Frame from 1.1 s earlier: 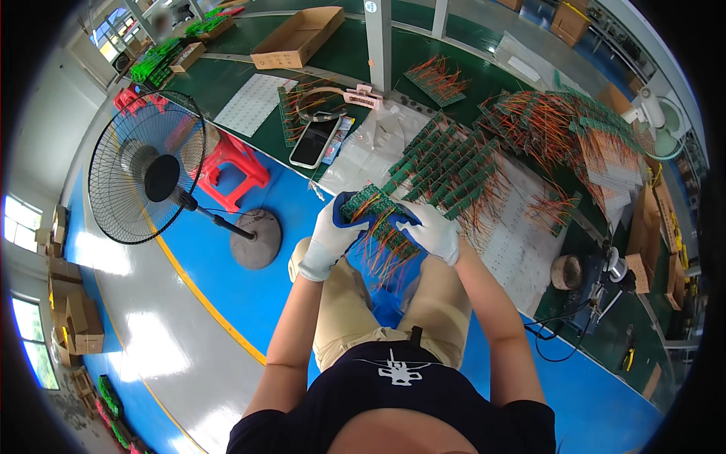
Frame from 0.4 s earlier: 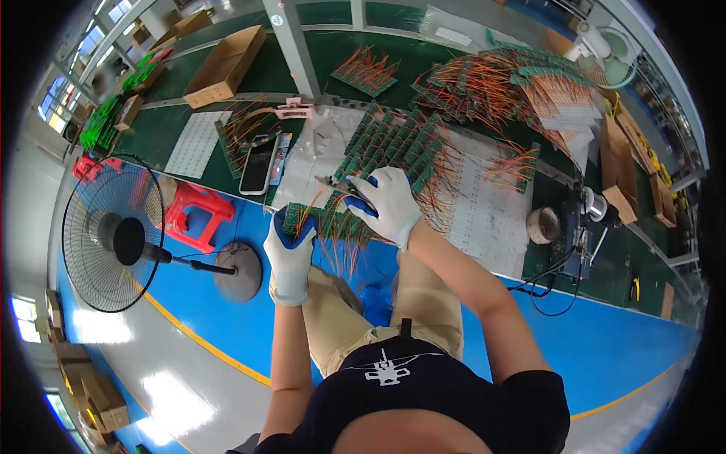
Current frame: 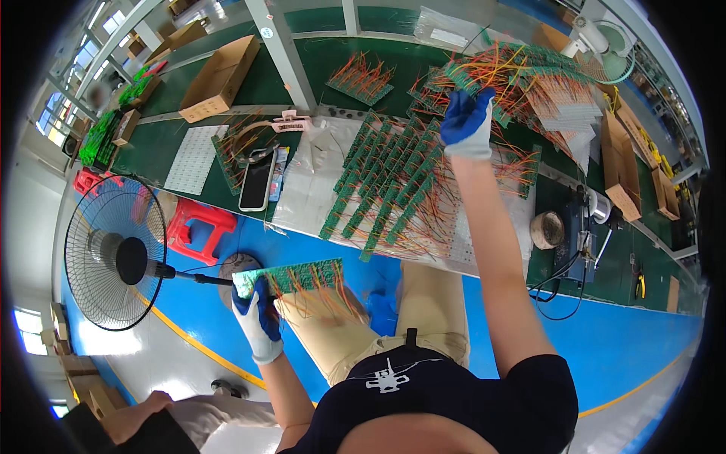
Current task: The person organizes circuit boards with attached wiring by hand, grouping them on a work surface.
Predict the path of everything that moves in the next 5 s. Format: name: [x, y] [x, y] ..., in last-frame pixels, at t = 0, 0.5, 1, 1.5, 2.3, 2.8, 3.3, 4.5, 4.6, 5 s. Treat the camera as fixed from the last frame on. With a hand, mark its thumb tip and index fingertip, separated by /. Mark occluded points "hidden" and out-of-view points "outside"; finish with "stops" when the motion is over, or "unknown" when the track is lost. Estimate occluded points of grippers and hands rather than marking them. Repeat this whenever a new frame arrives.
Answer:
green circuit board with orange wires: [289, 278] [290, 308] [315, 269] [336, 270] [333, 244] [329, 248] [336, 245] [329, 222] [330, 220] [320, 221]
green circuit strip with orange wires: hidden hidden hidden hidden hidden hidden [342, 238] [337, 216] [338, 213] [329, 214]
left hand: [258, 287]/[247, 272] [267, 311]/[258, 299] [282, 274]/[290, 249] [321, 280]/[319, 250] [316, 250]/[315, 237] [308, 252]/[310, 238] [326, 253]/[314, 234] [318, 237]/[310, 216] [326, 239]/[316, 217] [328, 233]/[316, 220]
right hand: [489, 89]/[473, 85] [443, 60]/[419, 60] [322, 270]/[306, 246] [339, 257]/[311, 239] [336, 242]/[334, 229] [331, 245]/[328, 232] [343, 248]/[333, 227] [352, 242]/[345, 227] [354, 240]/[351, 229] [348, 240]/[352, 222]

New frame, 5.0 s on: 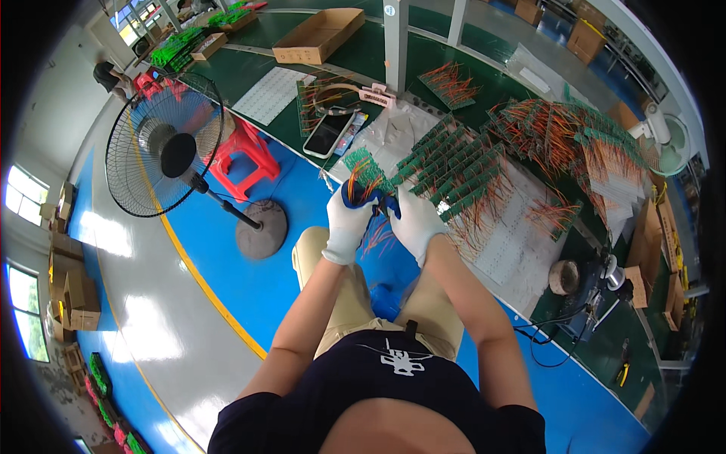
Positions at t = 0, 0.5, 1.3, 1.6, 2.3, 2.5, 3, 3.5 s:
green circuit board with orange wires: [370, 185] [361, 177] [285, 209] [281, 227] [387, 194] [399, 210] [438, 174] [507, 106]
green circuit strip with orange wires: [381, 182] [378, 170] [568, 136] hidden hidden hidden hidden hidden
left hand: [374, 198]/[367, 183] [370, 188]/[362, 175] [275, 217]/[263, 202] [278, 232]/[266, 215] [378, 199]/[377, 188] [380, 221]/[384, 199] [312, 198]/[318, 172] [252, 248]/[267, 239]
right hand: [388, 211]/[398, 197] [386, 196]/[393, 179] [568, 111]/[551, 94] [471, 105]/[443, 97] [399, 247]/[395, 220] [424, 240]/[426, 184] [479, 165]/[471, 161] [498, 104]/[491, 104]

